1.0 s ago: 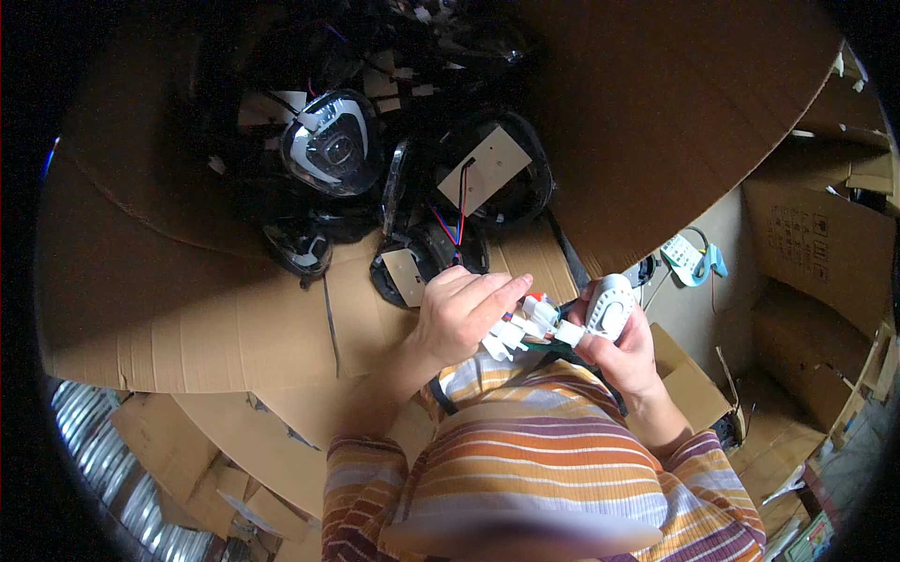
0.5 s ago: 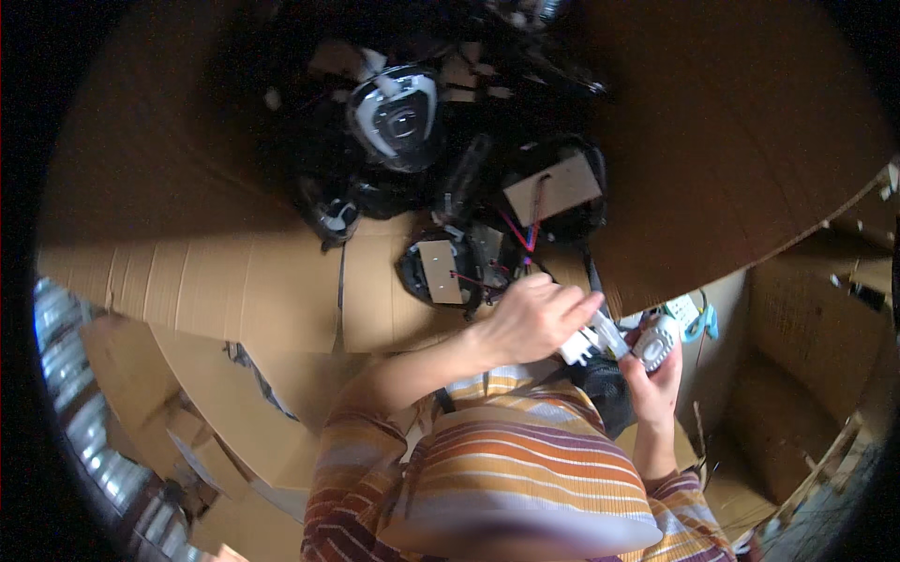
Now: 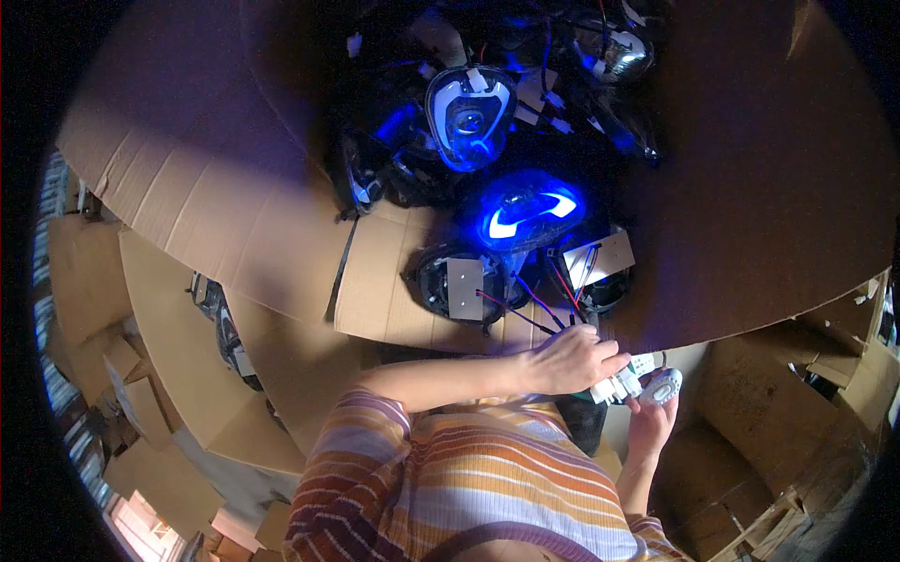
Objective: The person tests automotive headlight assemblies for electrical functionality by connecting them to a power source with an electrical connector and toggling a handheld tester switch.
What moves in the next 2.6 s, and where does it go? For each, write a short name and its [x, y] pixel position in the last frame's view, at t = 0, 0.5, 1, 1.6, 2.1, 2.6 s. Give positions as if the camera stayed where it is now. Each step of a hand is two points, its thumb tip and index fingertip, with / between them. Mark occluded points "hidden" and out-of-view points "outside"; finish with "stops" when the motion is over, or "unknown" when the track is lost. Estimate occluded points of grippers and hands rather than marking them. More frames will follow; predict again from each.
bunch of wired headlights with white connectors: [523, 260] [523, 261] [544, 305] [460, 216] [498, 210] [518, 185]
white handheld tester switch: [664, 385] [656, 379] [671, 370] [636, 371] [631, 366] [623, 370]
left hand: [610, 371]/[624, 356] [606, 371]/[620, 354] [580, 246]/[586, 262] [540, 102]/[535, 100] [539, 103]/[546, 91] [362, 115]/[361, 83]
right hand: [646, 400]/[661, 369] [670, 379]/[663, 363] [661, 377]/[665, 358] [617, 380]/[632, 355] [614, 377]/[628, 352] [603, 381]/[618, 355]

